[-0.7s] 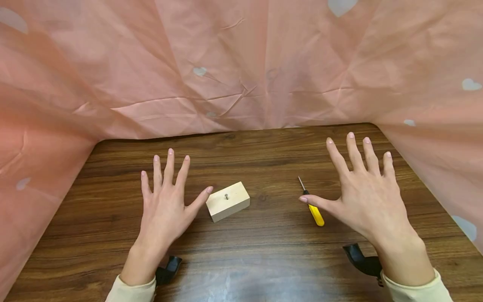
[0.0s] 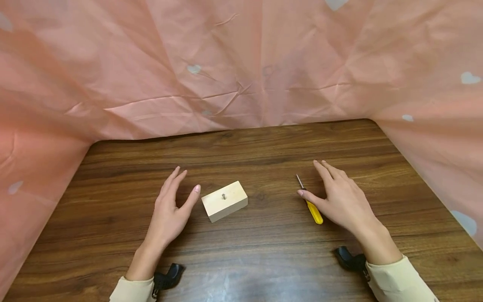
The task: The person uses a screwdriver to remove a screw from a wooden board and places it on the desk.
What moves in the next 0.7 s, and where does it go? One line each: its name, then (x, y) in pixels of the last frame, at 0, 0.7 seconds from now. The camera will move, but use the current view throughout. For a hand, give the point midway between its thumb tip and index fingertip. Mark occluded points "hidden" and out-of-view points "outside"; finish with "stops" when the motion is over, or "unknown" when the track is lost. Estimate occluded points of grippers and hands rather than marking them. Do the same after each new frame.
left hand: (199, 179) (215, 200)
right hand: (311, 175) (322, 181)

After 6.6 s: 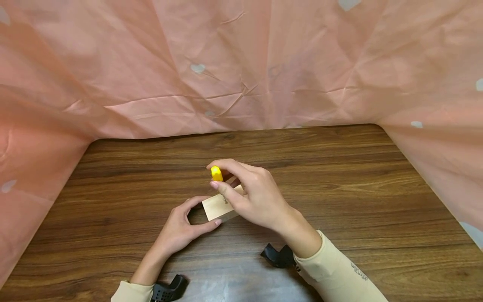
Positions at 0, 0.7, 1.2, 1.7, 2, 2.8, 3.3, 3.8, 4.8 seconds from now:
right hand: (215, 178) (214, 177) (219, 175) (216, 170) (218, 169) (219, 176) stops

